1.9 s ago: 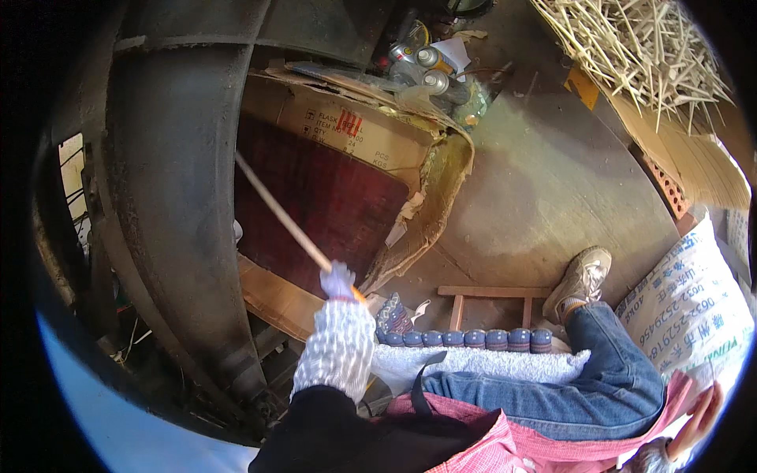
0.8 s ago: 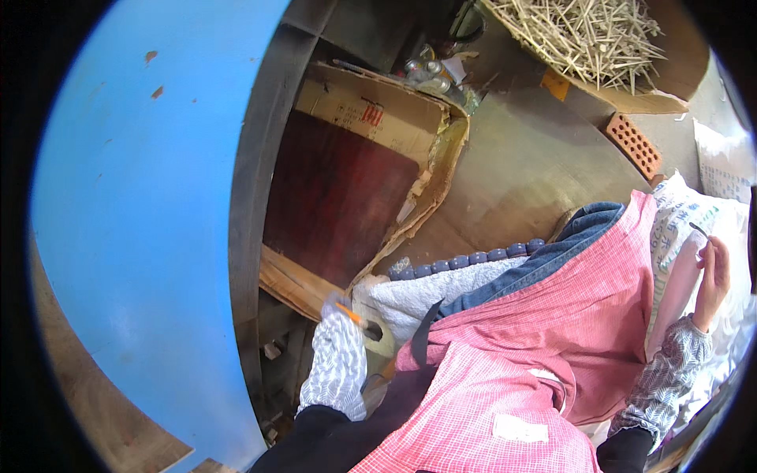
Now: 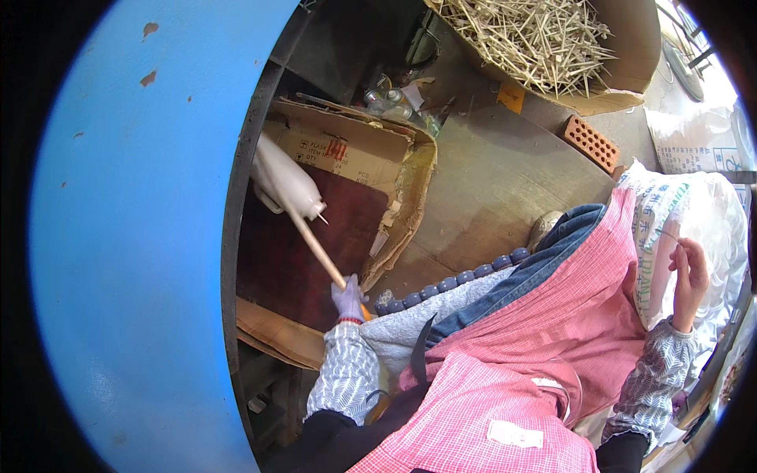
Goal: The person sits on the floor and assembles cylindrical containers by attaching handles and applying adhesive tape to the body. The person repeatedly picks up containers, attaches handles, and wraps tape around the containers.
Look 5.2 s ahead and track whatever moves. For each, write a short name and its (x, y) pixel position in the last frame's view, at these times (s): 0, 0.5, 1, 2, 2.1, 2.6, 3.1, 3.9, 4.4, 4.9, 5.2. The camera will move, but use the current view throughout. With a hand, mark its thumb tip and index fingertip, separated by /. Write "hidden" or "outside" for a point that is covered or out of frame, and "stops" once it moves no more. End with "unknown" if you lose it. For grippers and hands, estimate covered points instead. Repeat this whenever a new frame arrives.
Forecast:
wooden stick with orange end: (310, 240) (384, 160) stops
pink thermos shell: (285, 180) (378, 201) (409, 169) outside (636, 465) hidden (688, 422) (669, 379) (651, 368) (655, 371) (647, 362)
black label sticker: (671, 235) hidden hidden hidden hidden (698, 362) (688, 382) (662, 422) (656, 377) (654, 369) (659, 368)
left hand: (356, 273)/(350, 278) (385, 191)/(373, 163) (425, 196)/(421, 180) unknown
right hand: (679, 251)/(678, 240) (668, 266)/(669, 256) (650, 267)/(657, 245) (685, 344)/(681, 311) (685, 352)/(682, 319) (681, 402)/(691, 372) (681, 385)/(682, 365) (646, 437)/(663, 425) (660, 386)/(661, 384) (661, 377)/(660, 377) (662, 375)/(660, 382)

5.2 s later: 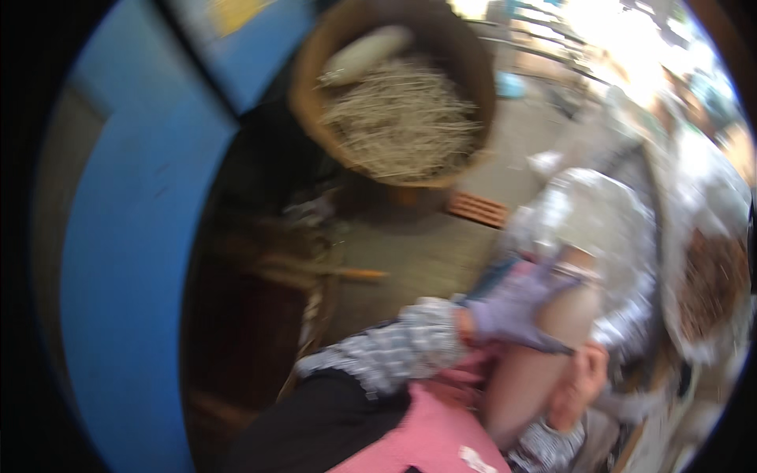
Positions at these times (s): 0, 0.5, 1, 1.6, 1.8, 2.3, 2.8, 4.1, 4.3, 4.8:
pink thermos shell: (542, 349) (545, 352) (626, 310) (610, 263) (595, 254) (642, 351) (637, 352) (652, 404) (623, 381) (535, 341)
black label sticker: (558, 349) (553, 354) hidden hidden hidden hidden hidden hidden (597, 392) (540, 315)
translucent plastic ring: hidden hidden hidden (615, 281) (613, 288) (653, 332) (676, 404) hidden hidden hidden
left hand: (554, 349)/(578, 273) (584, 267)/(567, 256) (612, 273)/(609, 253) (559, 199)/(590, 187) (572, 196)/(559, 149) (629, 388)/(678, 352) (635, 409)/(687, 361) (629, 415)/(660, 405) (662, 300)/(669, 287) (579, 259)/(578, 236)
right hand: (573, 355)/(576, 361) (586, 348)/(594, 344) (592, 276)/(595, 267) (615, 283)/(622, 274) (622, 284)/(628, 274) (648, 338)/(641, 341) (680, 410)/(673, 401) (666, 413)/(672, 401) (647, 401)/(653, 397) (643, 416)/(645, 417)

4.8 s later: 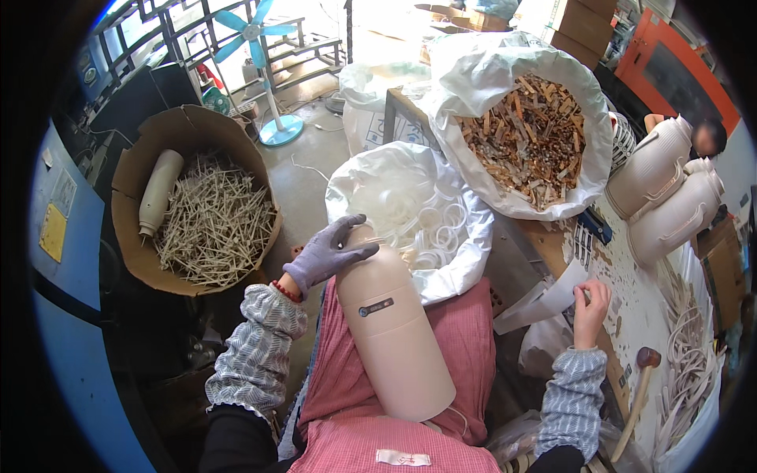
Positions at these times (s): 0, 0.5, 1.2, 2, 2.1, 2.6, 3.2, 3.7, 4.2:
pink thermos shell: (390, 329) (389, 336) (400, 371) (401, 387) (401, 385) (401, 385) (424, 382) (404, 370) (384, 365)
small copper trim plate: hidden hidden (530, 192) (412, 333) (412, 333) hidden hidden hidden hidden
small copper trim plate: hidden hidden hidden hidden hidden hidden hidden (420, 306) (395, 381)
left hand: (367, 243)/(361, 223) (315, 273)/(316, 268) (365, 337)/(371, 312) (400, 345)/(408, 327) (400, 344)/(409, 327) (405, 336)/(403, 334) (407, 348)/(407, 338) (391, 328)/(406, 308) (377, 418)/(377, 375)
right hand: (579, 287)/(582, 287) (588, 259)/(597, 250) (523, 201)/(524, 191) (431, 344)/(428, 333) (430, 343)/(427, 332) (425, 339)/(428, 335) (520, 180)/(516, 170) (431, 308)/(429, 297) (408, 392)/(400, 381)

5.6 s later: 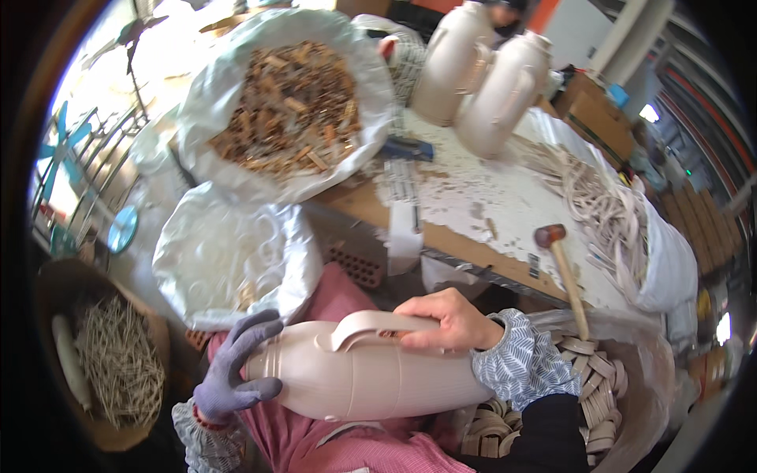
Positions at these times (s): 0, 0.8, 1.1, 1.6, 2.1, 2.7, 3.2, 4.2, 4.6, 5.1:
pink thermos shell: (373, 370) (419, 293) (412, 292) (332, 368) (309, 368) (226, 360) (262, 359) (291, 376) (267, 346) (312, 353)
small copper trim plate: hidden (434, 229) (427, 224) (367, 301) (288, 296) hidden hidden hidden hidden hidden
wooden-handled mallet: (564, 272) (466, 206) (488, 226) (518, 225) stops
round pink base cap: hidden hidden hidden (530, 456) (512, 377) (350, 385) (319, 317) (394, 378) (392, 343) hidden
left hand: (292, 385)/(285, 329) (332, 226)/(338, 214) (314, 219)/(326, 203) (291, 241)/(290, 251) (189, 316)/(204, 315) (157, 411)/(170, 403) (221, 407)/(212, 387) (194, 326)/(202, 320) (128, 329)/(129, 307) (253, 393)/(237, 347)
right hand: (403, 345)/(391, 321) (458, 217)/(472, 201) (487, 251)/(493, 237) (493, 455)/(507, 448) (535, 395)/(540, 365) (363, 369)/(340, 349) (323, 365)/(316, 334) (389, 457)/(387, 442) (368, 307)/(364, 313) (598, 205)/(597, 201)

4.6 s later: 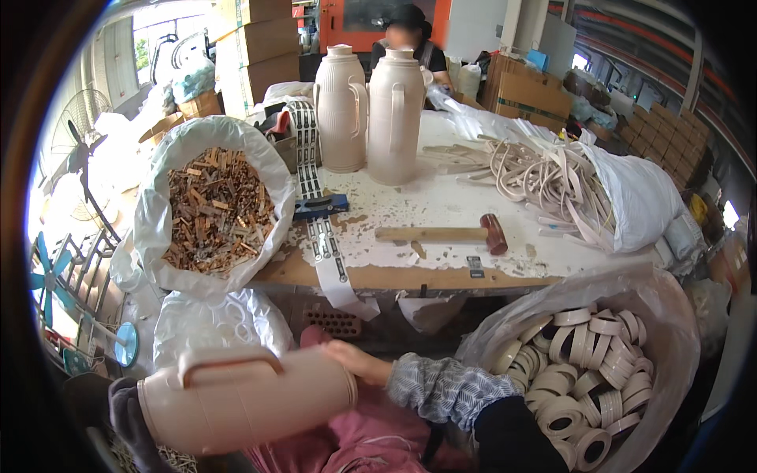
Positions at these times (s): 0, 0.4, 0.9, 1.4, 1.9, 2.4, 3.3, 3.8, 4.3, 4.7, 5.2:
pink thermos shell: (246, 402) (260, 395) (313, 442) (295, 454) (277, 467) outside (431, 135) (363, 111) stops
curved pink carry handle: hidden hidden (350, 267) (261, 340) (241, 383) (231, 378) (465, 117) hidden hidden hidden hidden
left hand: (143, 405)/(141, 391) (229, 431)/(207, 397) outside outside/(239, 450) (273, 459)/(274, 453) (264, 450)/(268, 440) (242, 471)/(239, 463) outside outside outside outside
right hand: (322, 354)/(324, 360) (535, 176)/(534, 172) (399, 271)/(364, 274) (281, 341)/(265, 354) (308, 419)/(296, 410) (304, 407)/(291, 407) (443, 136)/(460, 134) (378, 250)/(371, 240) (356, 243)/(356, 223) (365, 229)/(366, 213) (264, 329)/(256, 325)

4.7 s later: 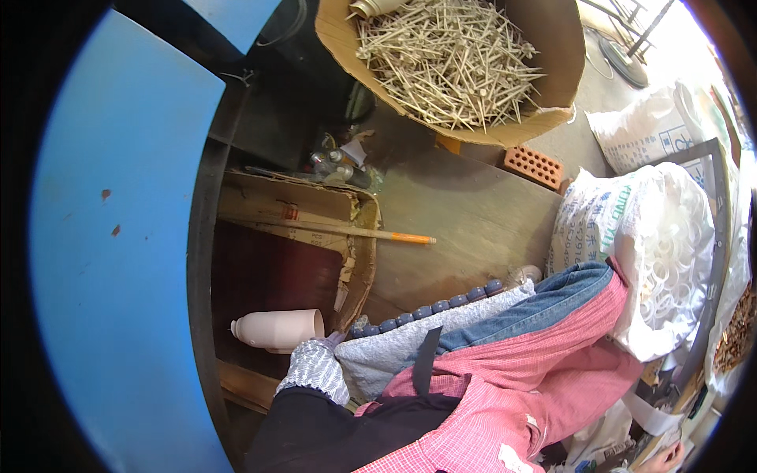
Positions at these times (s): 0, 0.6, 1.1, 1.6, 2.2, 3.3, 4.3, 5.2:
pink thermos shell: (278, 329) (328, 293) (667, 425) (668, 461) hidden hidden hidden hidden
black label sticker: hidden hidden hidden hidden (621, 363) (608, 383) hidden hidden
left hand: (335, 339)/(328, 332) (342, 301)/(328, 291) (537, 469)/(553, 472) (677, 343)/(688, 332) (653, 341)/(669, 333) (703, 351)/(698, 343) (614, 235)/(552, 264) unknown
right hand: (675, 443)/(681, 444) (680, 379)/(686, 372) (658, 334)/(666, 307) (635, 355)/(646, 347) (626, 373)/(624, 374) (637, 370)/(634, 350) (658, 297)/(661, 292) (663, 357)/(661, 352)

